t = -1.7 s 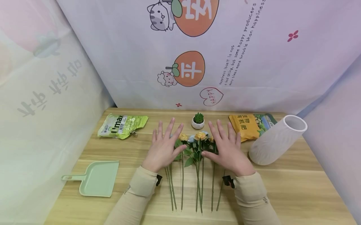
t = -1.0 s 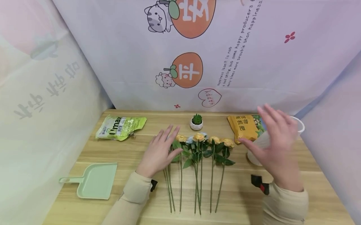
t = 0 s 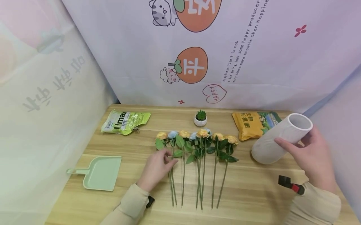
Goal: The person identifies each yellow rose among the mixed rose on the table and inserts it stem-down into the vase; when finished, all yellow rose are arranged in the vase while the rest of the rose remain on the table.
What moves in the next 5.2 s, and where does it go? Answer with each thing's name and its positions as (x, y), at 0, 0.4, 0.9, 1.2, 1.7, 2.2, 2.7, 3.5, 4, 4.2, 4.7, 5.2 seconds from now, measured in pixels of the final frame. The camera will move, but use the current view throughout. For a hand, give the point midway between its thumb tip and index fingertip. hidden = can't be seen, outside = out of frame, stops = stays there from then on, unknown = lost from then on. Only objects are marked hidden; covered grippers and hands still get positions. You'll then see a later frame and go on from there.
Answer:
yellow rose: (166, 153) (166, 154) (166, 152) (166, 152) (166, 142) (178, 101) (231, 67) (289, 63) (295, 77) (296, 85) (293, 95) (305, 105)
left hand: (177, 159) (171, 166) (173, 163) (172, 161) (171, 151) (187, 114) (242, 83) (301, 76) (302, 93) (302, 101) (298, 114) (299, 117)

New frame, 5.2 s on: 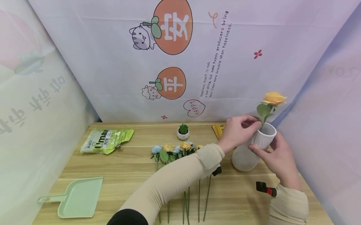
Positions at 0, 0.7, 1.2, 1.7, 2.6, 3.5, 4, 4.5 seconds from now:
yellow rose: (168, 153) (168, 153) (168, 153) (168, 153) (168, 153) (170, 170) (167, 166) (167, 152)
left hand: (264, 123) (262, 124) (247, 128) (207, 138) (187, 169) (178, 180) (177, 175) (175, 162)

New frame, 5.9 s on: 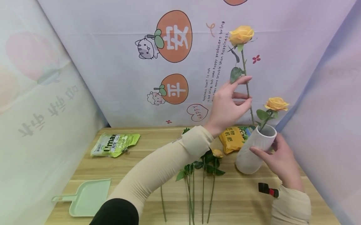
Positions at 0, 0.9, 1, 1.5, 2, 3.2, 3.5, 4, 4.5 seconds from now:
yellow rose: (244, 64) (260, 84) (257, 87) (256, 102) (258, 111) (265, 112) stops
left hand: (256, 89) (265, 105) (265, 108) (265, 120) (261, 126) (251, 131) (241, 136) (207, 151) (192, 166)

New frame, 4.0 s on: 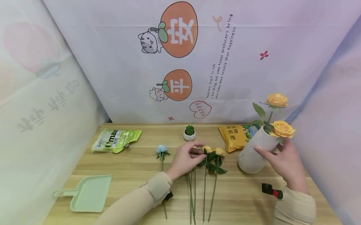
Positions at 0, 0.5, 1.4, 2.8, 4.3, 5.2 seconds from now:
yellow rose: (191, 175) (191, 175) (189, 169) (190, 152) (245, 67) (263, 89)
left hand: (209, 151) (194, 165) (197, 182) (197, 163) (258, 85) (274, 106)

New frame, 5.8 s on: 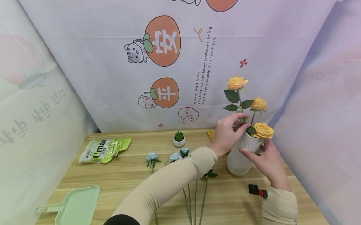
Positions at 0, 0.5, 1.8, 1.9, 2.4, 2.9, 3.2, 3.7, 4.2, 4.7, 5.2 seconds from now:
yellow rose: (241, 105) (244, 109) (245, 115) stops
yellow rose: (196, 184) (196, 184) (196, 184) (196, 184) (196, 184) (196, 184) (196, 184) (196, 184) (192, 176) (193, 178) (191, 169)
left hand: (254, 121) (246, 121) (250, 127) (249, 128) (248, 130) (221, 146) (211, 162) (204, 175) (204, 179) (204, 177) (201, 169)

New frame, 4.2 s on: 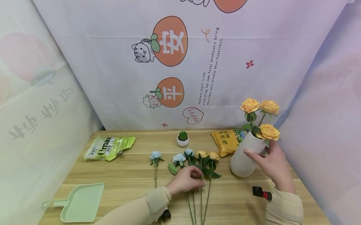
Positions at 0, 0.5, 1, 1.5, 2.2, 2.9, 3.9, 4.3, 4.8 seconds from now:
yellow rose: (201, 173) (203, 175) (201, 166) (202, 154) (220, 110) (237, 88) (248, 98) (251, 106) (248, 111)
left hand: (207, 179) (208, 177) (205, 169) (207, 157) (223, 118) (242, 99) (254, 111) (256, 120) (253, 122)

